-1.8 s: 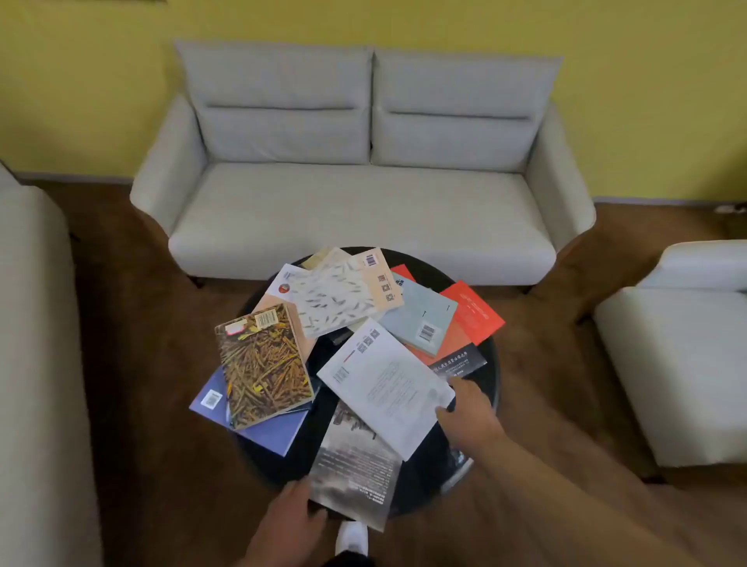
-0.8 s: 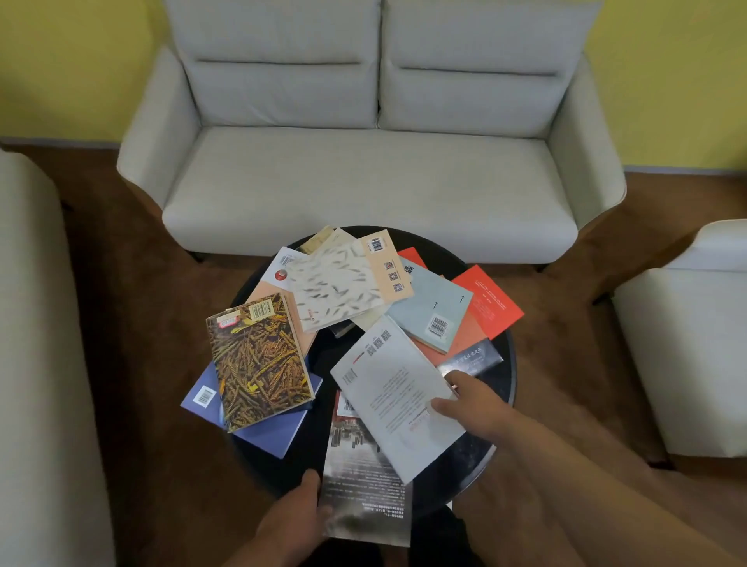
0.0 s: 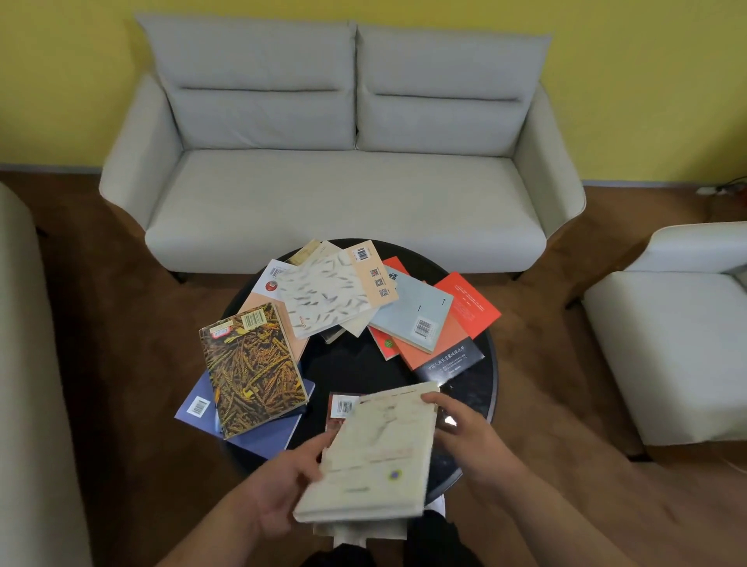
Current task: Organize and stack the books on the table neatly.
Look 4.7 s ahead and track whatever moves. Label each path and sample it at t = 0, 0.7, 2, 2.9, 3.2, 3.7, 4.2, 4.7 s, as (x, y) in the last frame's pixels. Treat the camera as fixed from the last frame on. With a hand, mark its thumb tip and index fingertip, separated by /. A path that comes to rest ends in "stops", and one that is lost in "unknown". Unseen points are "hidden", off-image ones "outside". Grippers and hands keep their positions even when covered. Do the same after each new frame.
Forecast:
brown and gold patterned book: (253, 368) (253, 368) (254, 367) (280, 413) (341, 447) (358, 452) (355, 448) (355, 469)
book with fish on the cover: (338, 289) (338, 289) (337, 289) (430, 363) (457, 423) (436, 442) (432, 451) (372, 393)
left hand: (325, 489)/(359, 444) (329, 475)/(335, 454) (242, 390)/(234, 394) (249, 427)/(246, 384) (317, 457)/(310, 415) (338, 459)/(327, 459) (331, 453)/(331, 438) (315, 362)/(352, 392)
right hand: (425, 432)/(414, 400) (406, 458)/(402, 450) (373, 289)/(382, 286) (484, 321)/(465, 323) (517, 363)/(495, 373) (488, 375)/(469, 386) (478, 382)/(460, 391) (425, 387)/(408, 378)

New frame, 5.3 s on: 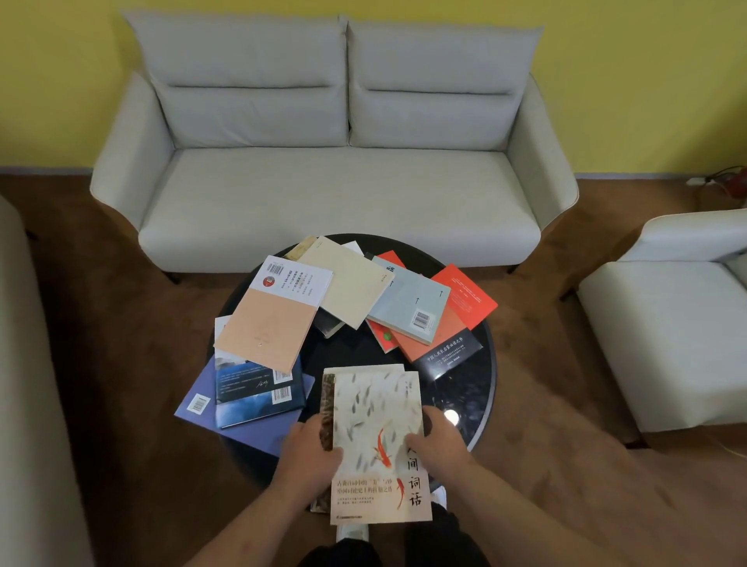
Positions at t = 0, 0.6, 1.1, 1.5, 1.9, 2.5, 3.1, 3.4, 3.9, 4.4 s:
book with fish on the cover: (379, 444) (371, 442) (372, 432) (368, 435) (366, 431) (373, 445) stops
peach and white book: (273, 313) (273, 313) (273, 313) (273, 313) (273, 313) (273, 313) (280, 311) (277, 311) (274, 352) (329, 430)
cream book titled Hesitation: (347, 281) (347, 281) (347, 281) (347, 281) (347, 281) (347, 281) (342, 270) (343, 268) (405, 299) (428, 409)
left hand: (343, 449)/(344, 428) (345, 444)/(346, 412) (344, 426)/(344, 401) (344, 433)/(337, 412) (344, 441)/(341, 414) (307, 384)/(307, 383) (259, 340)/(236, 332) (255, 336)/(239, 335) (241, 381)/(246, 368) (296, 455)/(300, 438)
right hand: (407, 436)/(410, 418) (398, 433)/(394, 413) (400, 428)/(397, 397) (396, 442)/(391, 402) (393, 420)/(398, 403) (401, 381)/(400, 360) (368, 283)/(380, 274) (369, 277)/(370, 269) (447, 322)/(444, 310) (471, 410)/(465, 399)

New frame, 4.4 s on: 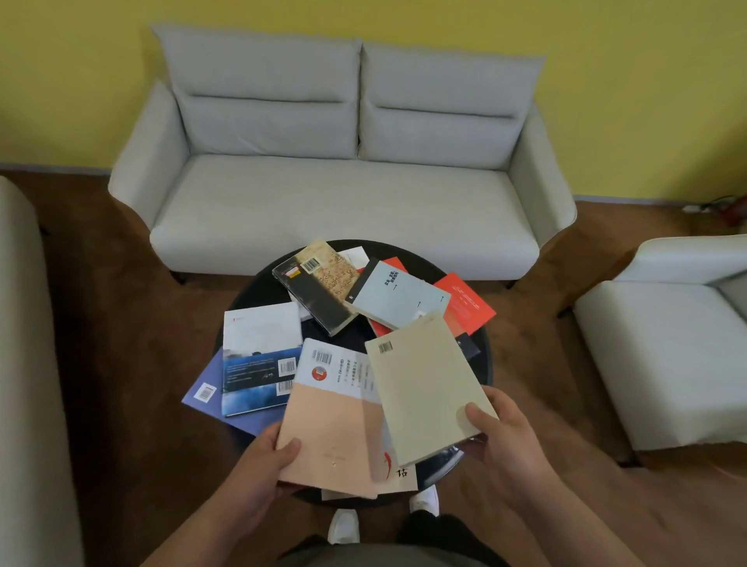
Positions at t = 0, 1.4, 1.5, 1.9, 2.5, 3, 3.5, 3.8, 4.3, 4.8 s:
peach and white book: (331, 417) (371, 487) (371, 486) (369, 492) (320, 475) (372, 491) (370, 495) (318, 468) stops
cream book titled Hesitation: (428, 388) (364, 412) (366, 410) (369, 414) (370, 418) (370, 413) (372, 406) (356, 394) stops
left hand: (299, 439)/(304, 425) (336, 418)/(329, 387) (337, 413)/(331, 384) (339, 418)/(330, 382) (334, 421)/(341, 385) (342, 412)/(342, 401) (346, 417)/(336, 401) (320, 389)/(324, 390) (256, 382)/(224, 385) (258, 385)/(244, 388)
right hand: (467, 402)/(461, 392) (397, 410)/(403, 402) (397, 409)/(392, 400) (408, 426)/(392, 407) (403, 400)/(406, 396) (398, 412)/(400, 394) (400, 424)/(396, 399) (413, 391)/(407, 376) (413, 312)/(424, 294) (417, 324)/(445, 296)

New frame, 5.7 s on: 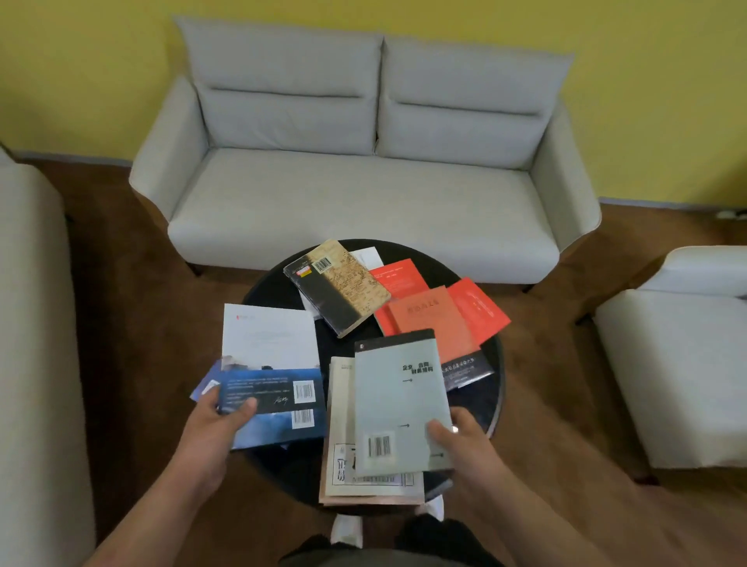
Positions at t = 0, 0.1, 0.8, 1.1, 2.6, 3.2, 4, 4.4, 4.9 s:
blue and white book titled To Live: (272, 375) (278, 380) (353, 398) (355, 356) (376, 431) (377, 416) (374, 402) (380, 407) (380, 407)
pale blue book with a dark stripe: (402, 403) (384, 425) (382, 489) (382, 489) hidden hidden hidden hidden hidden
purple book: (208, 383) (208, 383) (208, 383) (208, 383) (208, 383) (208, 383) (208, 383) (280, 363) (270, 373)
left hand: (257, 401)/(254, 383) (259, 406)/(255, 387) (334, 439)/(350, 424) (352, 427)/(367, 445) (351, 418)/(354, 427) (354, 408)/(356, 415) (328, 388)/(330, 397) (259, 417)/(237, 420) (240, 417)/(227, 415)
right hand: (429, 425)/(432, 419) (413, 445)/(418, 440) (356, 366)/(339, 380) (394, 327)/(358, 344) (397, 426)/(392, 435) (393, 411)/(390, 411) (407, 394)/(405, 385) (456, 358)/(474, 355) (458, 369)/(466, 365)

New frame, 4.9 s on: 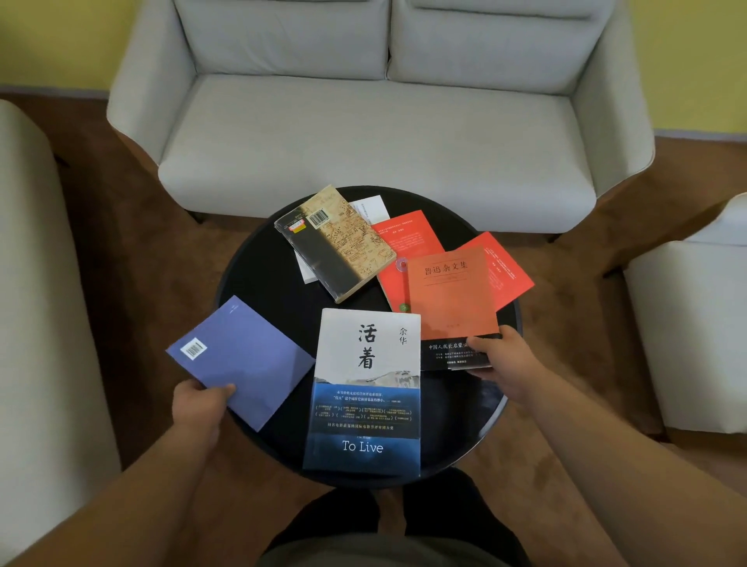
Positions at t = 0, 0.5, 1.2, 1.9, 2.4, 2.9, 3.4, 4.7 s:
purple book: (240, 362) (259, 364) (335, 394) (312, 402) hidden hidden hidden hidden
orange book with a black band: (453, 310) (489, 361) (485, 394) (379, 414) (360, 410) (356, 428) (356, 418) (361, 385)
left hand: (231, 387)/(219, 383) (263, 363)/(257, 341) (302, 388)/(286, 368) (320, 374)/(328, 375) (343, 371)/(343, 349) (333, 497)/(322, 378) (328, 478)/(314, 374) (314, 345)/(307, 340)
right hand: (467, 342)/(477, 337) (504, 377)/(514, 373) (511, 416)/(515, 405) (411, 433)/(416, 434) (401, 381)/(399, 361) (380, 513)/(405, 394) (389, 483)/(409, 391) (429, 381)/(421, 382)

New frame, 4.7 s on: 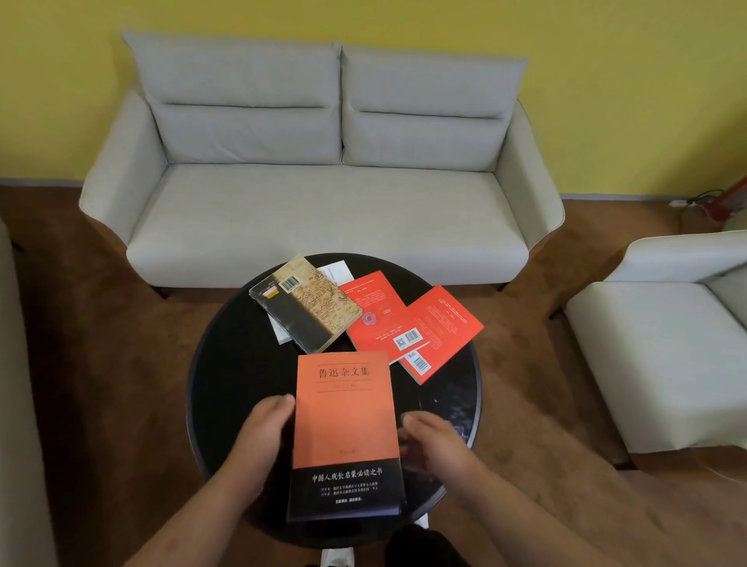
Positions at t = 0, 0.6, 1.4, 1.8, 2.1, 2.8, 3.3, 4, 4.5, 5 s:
tan and black book: (306, 304) (306, 303) (297, 279) (278, 298) (267, 328) (353, 434) (351, 442) (299, 423) (296, 378) hidden
red cartoon-cover book: (381, 317) (381, 311) (393, 292) (437, 307) (450, 324) (510, 409) (452, 437) (372, 431) (356, 429) (347, 435)
left hand: (293, 397)/(285, 395) (304, 335)/(299, 347) (286, 304)/(285, 294) (251, 333)/(254, 310) (242, 353)/(251, 343) (398, 490)/(364, 429) (328, 479)/(315, 435) (320, 437)/(308, 419) (316, 400)/(318, 390) (308, 395)/(315, 391)
right hand: (401, 419)/(395, 422) (409, 328)/(413, 326) (417, 306)/(418, 304) (470, 320)/(469, 321) (486, 334)/(482, 335) (540, 407)/(534, 406) (453, 450)/(457, 436) (339, 512)/(341, 473) (385, 404)/(378, 395) (371, 401)/(370, 386)

